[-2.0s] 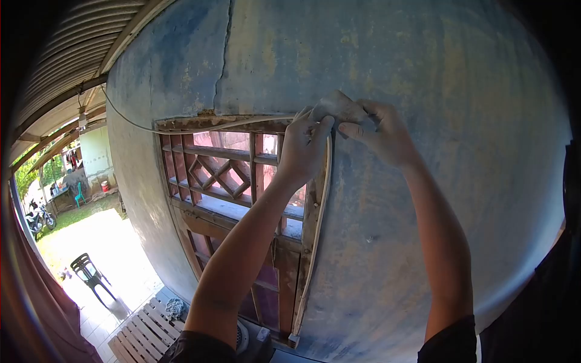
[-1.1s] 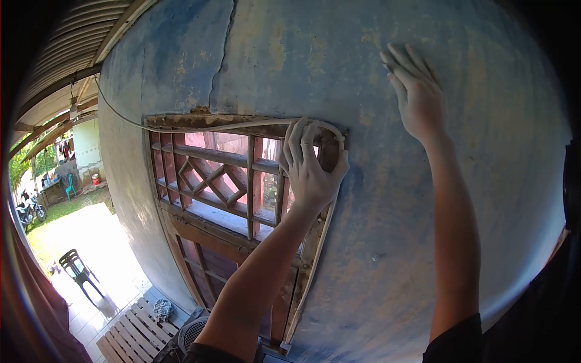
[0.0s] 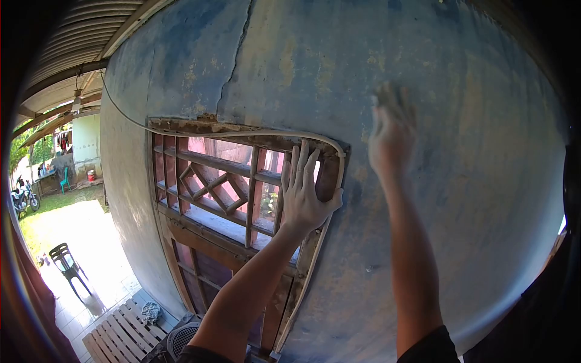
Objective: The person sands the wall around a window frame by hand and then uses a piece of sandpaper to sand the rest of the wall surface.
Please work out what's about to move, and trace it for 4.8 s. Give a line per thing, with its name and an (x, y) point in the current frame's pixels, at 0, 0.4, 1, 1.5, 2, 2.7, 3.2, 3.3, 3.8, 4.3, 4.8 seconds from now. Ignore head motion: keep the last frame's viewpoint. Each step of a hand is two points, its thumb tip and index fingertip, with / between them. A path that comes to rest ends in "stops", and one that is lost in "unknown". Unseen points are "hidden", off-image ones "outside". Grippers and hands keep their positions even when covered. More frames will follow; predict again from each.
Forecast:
grey piece of sandpaper: (386, 98) (416, 91) (421, 63) (434, 76) (432, 57) (417, 37) (378, 48) (380, 73) (398, 37) stops
left hand: (334, 189)/(314, 150) (333, 194)/(320, 155) (332, 132)/(320, 90) (318, 129)/(316, 90) (325, 113)/(321, 76) (337, 92)/(331, 63) unknown
right hand: (376, 105)/(377, 89) (396, 103)/(394, 92) (402, 75)/(394, 63) (426, 82)/(417, 66) (427, 66)/(419, 47) (407, 42)/(402, 25) (371, 60)/(362, 40) (369, 91)/(357, 69) (391, 42)/(387, 36) (402, 44)/(394, 36) (399, 42)/(392, 35)

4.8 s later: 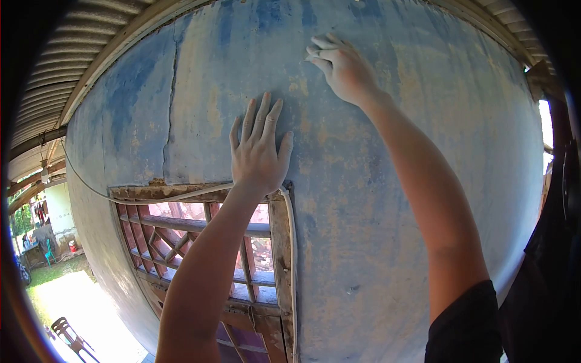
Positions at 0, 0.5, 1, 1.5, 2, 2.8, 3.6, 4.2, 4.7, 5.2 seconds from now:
grey piece of sandpaper: (320, 52) (364, 70) (355, 83) (314, 97) (327, 126) (353, 74) (345, 146) (394, 141) (398, 146) (410, 143)
left hand: (285, 133)/(278, 101) (280, 136)/(277, 102) (274, 153)/(271, 114) (253, 134)/(236, 108) (256, 145)/(240, 115) (288, 173)/(268, 124) (278, 184)/(268, 145) (284, 188)/(273, 155) (287, 197)/(286, 171) (310, 218)/(307, 188)
right hand: (317, 58)/(311, 53) (356, 78)/(347, 61) (353, 96)/(337, 78) (309, 117)/(294, 102) (320, 152)/(302, 139) (345, 80)/(336, 67) (346, 163)/(323, 150) (381, 155)/(373, 136) (387, 155)/(378, 138) (402, 154)/(395, 137)

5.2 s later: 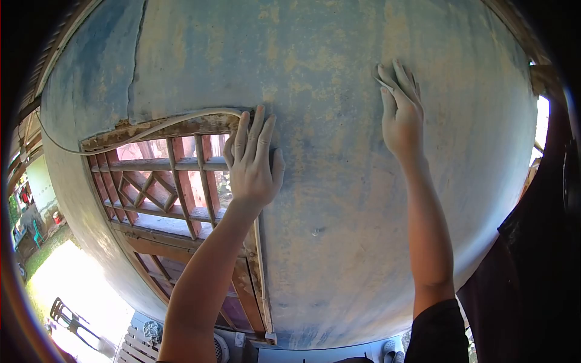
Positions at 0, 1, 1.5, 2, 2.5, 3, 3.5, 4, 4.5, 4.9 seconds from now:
grey piece of sandpaper: (390, 81) (358, 102) (296, 159) (334, 133) (373, 192) (339, 214) (350, 180) (332, 203) (329, 211) (382, 217)
left hand: (273, 150)/(270, 117) (275, 174)/(265, 143) (288, 215)/(265, 173) (292, 232)/(267, 178) (304, 234)/(262, 186) (298, 245)/(261, 206) (299, 247)/(262, 211) (296, 248)/(262, 213) (295, 248)/(261, 214) (295, 247)/(266, 204)
right hand: (380, 91)/(373, 73) (345, 109)/(343, 83) (302, 174)/(289, 149) (329, 144)/(318, 124) (354, 191)/(356, 176) (328, 229)/(329, 215) (329, 191)/(340, 172) (319, 214)/(325, 194) (315, 221)/(315, 204) (365, 220)/(371, 204)

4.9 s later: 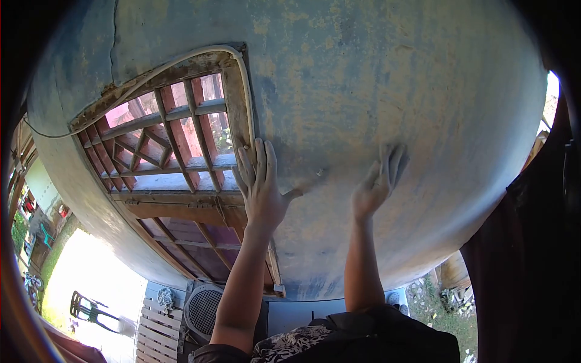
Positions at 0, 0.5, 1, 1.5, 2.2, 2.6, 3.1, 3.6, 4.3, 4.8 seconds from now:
grey piece of sandpaper: (391, 156) (389, 157) (370, 155) (363, 148) (306, 152) (320, 111) (292, 133) (286, 168) (306, 114) (296, 137)
left hand: (300, 189)/(265, 143) (296, 192)/(263, 151) (297, 193)/(263, 153) (297, 195)/(264, 155) (293, 196)/(261, 157) (292, 198)/(265, 161) (269, 209)/(264, 177) (279, 223)/(266, 190) (280, 225)/(266, 191) (285, 227)/(268, 196)
right hand: (374, 159)/(379, 141) (376, 161)/(377, 143) (357, 158)/(362, 142) (353, 164)/(350, 149) (301, 168)/(299, 153) (312, 129)/(305, 115) (292, 147)/(277, 136) (292, 175)/(280, 162) (312, 129)/(297, 120) (303, 150)/(291, 145)

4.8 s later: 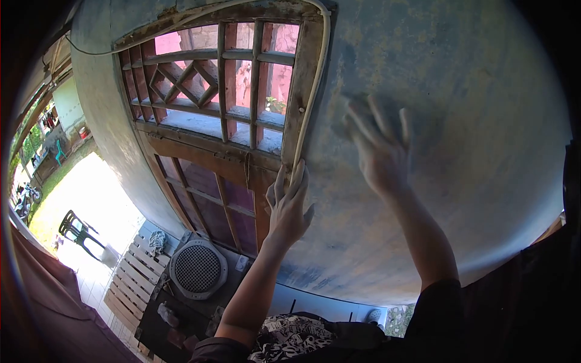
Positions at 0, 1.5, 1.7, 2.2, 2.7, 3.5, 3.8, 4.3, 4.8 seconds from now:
grey piece of sandpaper: (357, 118) (391, 123) (367, 118) (364, 102) (361, 101) (341, 151) (337, 163) (346, 158) (386, 128)
left hand: (310, 208)/(304, 170) (321, 209)/(311, 172) (325, 205)/(311, 172) (325, 206)/(307, 174) (320, 212)/(306, 178) (315, 221)/(303, 185) (316, 217)/(304, 184) (309, 210)/(302, 183) (300, 162)/(300, 126)
right hand: (360, 134)/(349, 124) (366, 140)/(369, 127) (360, 133)/(350, 119) (362, 125)/(345, 106) (359, 121)/(349, 101) (345, 167)/(334, 155) (338, 176)/(328, 164) (348, 172)/(336, 162) (372, 142)/(363, 127)

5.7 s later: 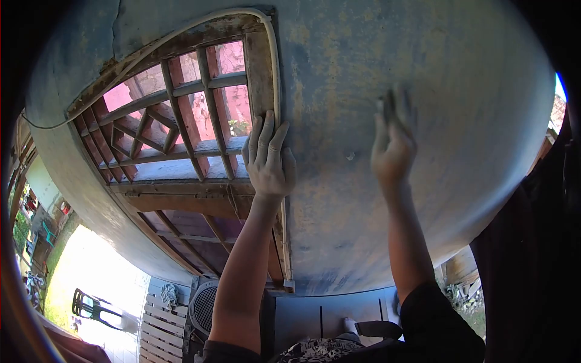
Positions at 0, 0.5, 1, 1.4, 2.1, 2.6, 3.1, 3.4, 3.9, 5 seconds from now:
grey piece of sandpaper: (389, 111) (372, 146) (397, 174) (435, 180) (423, 162) (448, 161) (478, 172) (429, 191) (460, 168) (485, 179)
left hand: (282, 146)/(282, 121) (284, 151)/(283, 126) (286, 151)/(282, 126) (290, 151)/(282, 128) (288, 150)/(284, 128) (361, 169)/(335, 148) (426, 167)/(425, 142) (449, 129)/(459, 104) (450, 138)/(463, 116) (468, 165)/(480, 150)
right hand: (378, 114)/(376, 95) (351, 151)/(358, 134) (375, 170)/(379, 157) (424, 168)/(436, 159) (404, 155)/(424, 141) (431, 154)/(449, 143) (469, 166)/(482, 160) (419, 194)/(426, 178) (447, 166)/(459, 151) (477, 176)/(487, 166)

